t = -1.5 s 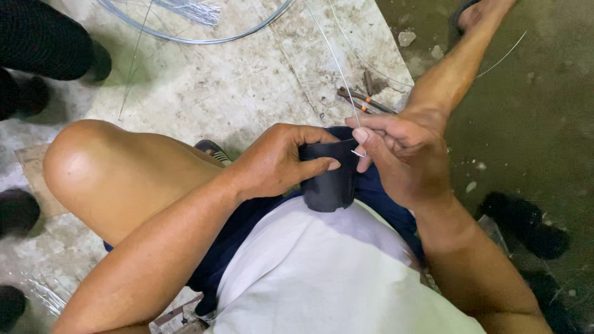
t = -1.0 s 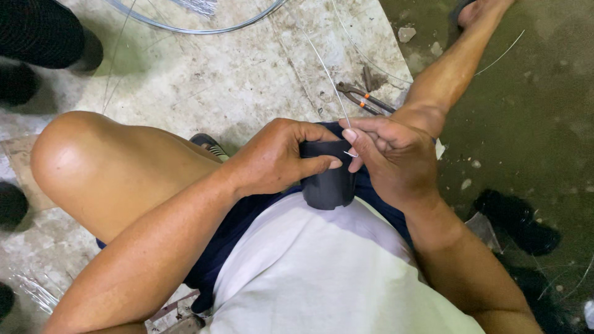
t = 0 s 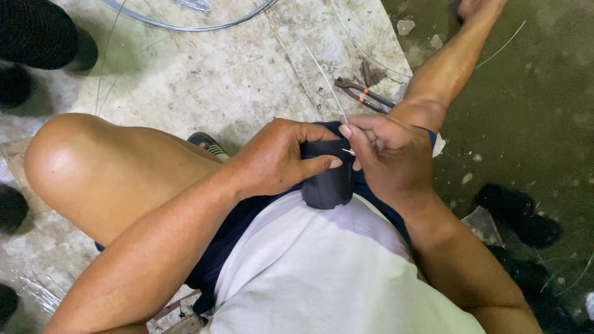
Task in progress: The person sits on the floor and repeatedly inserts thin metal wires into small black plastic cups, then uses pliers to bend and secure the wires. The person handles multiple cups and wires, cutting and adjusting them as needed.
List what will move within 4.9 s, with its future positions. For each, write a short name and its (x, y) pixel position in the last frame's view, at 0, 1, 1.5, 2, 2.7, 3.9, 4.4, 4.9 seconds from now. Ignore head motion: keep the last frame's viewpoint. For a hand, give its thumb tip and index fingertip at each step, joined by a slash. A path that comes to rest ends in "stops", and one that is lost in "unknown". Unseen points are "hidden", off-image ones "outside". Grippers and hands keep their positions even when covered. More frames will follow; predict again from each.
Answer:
small black plastic cup: (327, 177) (324, 180) (322, 181) (325, 192) (320, 201) (363, 178) (362, 175) (343, 181)
long thin metal wire: (323, 74) (304, 65) (297, 49) (285, 44) (297, 33) outside (415, 63) (417, 8)
left hand: (334, 166)/(339, 154) (343, 116)/(329, 130) (349, 134)/(334, 133) (346, 144)/(336, 145) (349, 152)/(335, 146) (368, 179)/(376, 156) (369, 172)/(373, 154) (353, 174)/(356, 162)
right hand: (346, 130)/(347, 124) (355, 157)/(359, 153) (347, 149)/(356, 153) (348, 158)/(354, 158) (353, 161)/(352, 149) (374, 169)/(382, 160) (378, 156)/(385, 148) (374, 171)/(375, 156)

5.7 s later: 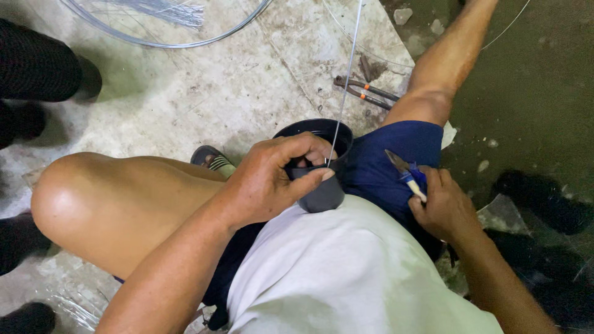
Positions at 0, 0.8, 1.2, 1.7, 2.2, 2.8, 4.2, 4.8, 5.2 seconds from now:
small black plastic cup: (320, 188) (320, 199) (325, 200) (325, 201) (327, 205) (338, 207) (333, 209) (337, 209) (340, 207)
long thin metal wire: (349, 74) (428, 86) (379, 76) (370, 82) (378, 90) (377, 96) (423, 104) (379, 96) (373, 95)
blue and cream handled pliers: (410, 176) (453, 64) (392, 62) (430, 113) (426, 168) (398, 151) (388, 159) (393, 159) (396, 159)
left hand: (326, 176)/(325, 156) (336, 191)/(336, 174) (347, 178)/(342, 166) (346, 179)/(333, 175) (352, 185)/(331, 183) (355, 193)/(347, 185) (350, 208)/(342, 176) (350, 203)/(342, 179) (351, 200)/(344, 174)
right hand: (413, 196)/(424, 168) (426, 102)/(423, 81) (375, 96)/(361, 75) (412, 140)/(422, 134) (455, 186)/(439, 164) (432, 159)/(433, 155) (429, 155)/(404, 136) (444, 155)/(419, 138) (429, 148)/(441, 142)

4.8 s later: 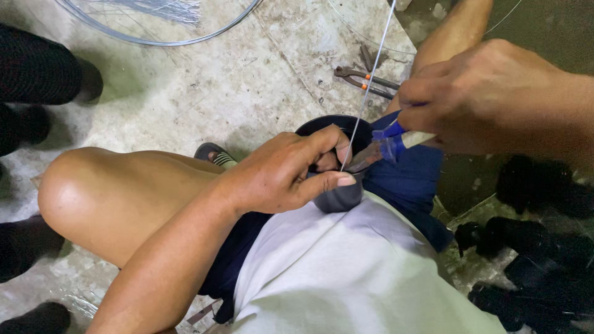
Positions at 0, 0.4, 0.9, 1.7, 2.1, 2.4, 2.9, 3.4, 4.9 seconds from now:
small black plastic cup: (337, 190) (340, 189) (338, 185) (322, 192) (322, 192) (322, 192) (321, 192) (320, 192) (322, 201)
long thin metal wire: (371, 76) (365, 76) (355, 73) (353, 73) (354, 71) (351, 72) (351, 72) (356, 70) (337, 77)
blue and cream handled pliers: (392, 142) (394, 140) (397, 137) (405, 144) (396, 147) (394, 150) (394, 149) (392, 145) (391, 154)
left hand: (349, 184)/(341, 161) (350, 180)/(342, 157) (349, 161)/(342, 149) (345, 160)/(351, 148) (348, 161)/(354, 147) (347, 158)/(354, 146) (348, 157)/(353, 149) (347, 154)/(349, 150) (339, 176)/(327, 176)
right hand: (443, 134)/(417, 119) (426, 127)/(438, 120) (438, 137)/(435, 119) (460, 151)/(435, 115) (444, 150)/(439, 131) (435, 162)/(436, 133) (423, 161)/(431, 126) (435, 146)/(431, 117) (422, 162)/(415, 124)

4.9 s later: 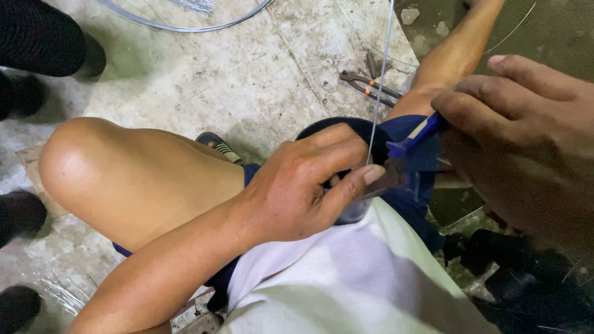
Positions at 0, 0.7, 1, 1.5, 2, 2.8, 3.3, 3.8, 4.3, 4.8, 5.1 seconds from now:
long thin metal wire: (382, 76) (362, 73) (364, 74) (362, 73) (362, 73) (362, 71) (366, 73) (368, 73) (372, 74) (379, 76) (384, 76)
blue and cream handled pliers: (414, 161) (409, 146) (410, 149) (406, 147) (408, 147) (403, 145) (404, 149) (399, 147) (398, 151) (405, 153) (408, 153)
left hand: (373, 176)/(358, 175) (370, 159)/(356, 159) (370, 161)/(349, 163) (367, 163)/(348, 163) (368, 165)/(346, 165) (364, 163)/(354, 159) (363, 167)/(358, 158) (363, 170)/(361, 160) (365, 170)/(360, 164) (366, 172)/(354, 167) (366, 172)/(353, 166)
right hand: (446, 172)/(442, 134) (445, 146)/(440, 126) (456, 155)/(442, 127) (455, 151)/(437, 119) (452, 157)/(437, 118) (447, 154)/(431, 111) (441, 153)/(442, 122) (441, 149)/(416, 106) (436, 150)/(422, 115) (446, 159)/(438, 124) (456, 155)/(438, 123)

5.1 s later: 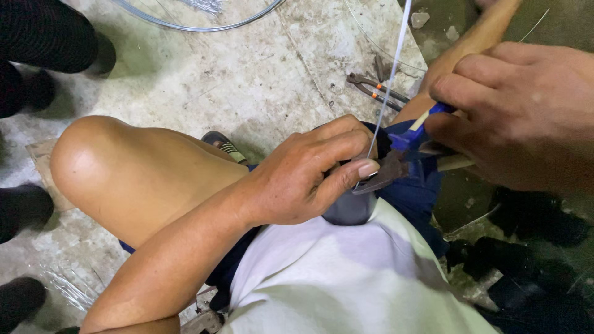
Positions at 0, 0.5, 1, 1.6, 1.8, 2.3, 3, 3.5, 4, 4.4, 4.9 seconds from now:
long thin metal wire: (392, 76) (424, 78) (433, 82) (394, 80) (396, 80) (400, 76) (395, 71) (396, 69) (395, 68) (395, 67) (386, 69)
blue and cream handled pliers: (413, 153) (415, 157) (427, 168) (424, 161) (427, 160) (426, 159) (418, 154) stops
left hand: (372, 171)/(360, 165) (373, 173)/(367, 163) (378, 185)/(364, 182) (378, 178)/(360, 177) (380, 174)/(362, 172) (381, 173)/(369, 166) (380, 165)/(366, 163) (381, 165)/(362, 166) stops
right hand: (462, 155)/(444, 124) (451, 165)/(451, 132) (464, 184)/(462, 143) (453, 182)/(455, 134) (461, 160)/(464, 137) (461, 177)/(467, 143) (482, 172)/(446, 138) (481, 165)/(451, 134) (467, 152)/(437, 116) (474, 165)/(425, 115) (468, 168)/(423, 119)

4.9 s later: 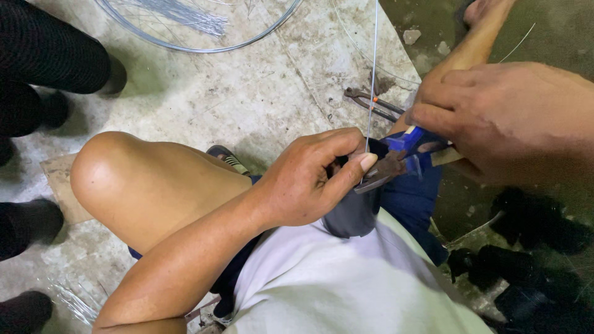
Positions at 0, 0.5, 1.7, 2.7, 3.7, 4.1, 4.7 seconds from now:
long thin metal wire: (373, 74) (366, 75) (364, 77) (365, 77) (366, 77) (371, 75) (360, 79)
blue and cream handled pliers: (412, 153) (413, 155) (415, 155) (415, 154) (415, 154) (419, 157) (446, 115)
left hand: (370, 162)/(352, 164) (368, 161)/(347, 164) (369, 162)/(347, 165) (370, 160)/(347, 162) (371, 162)/(346, 165) (370, 163)/(347, 166) (372, 183)/(358, 176)
right hand: (457, 166)/(413, 121) (456, 164)/(421, 121) (455, 149)/(433, 122) (472, 163)/(419, 118) (460, 169)/(424, 129) (467, 169)/(428, 127) (473, 134)/(460, 112)

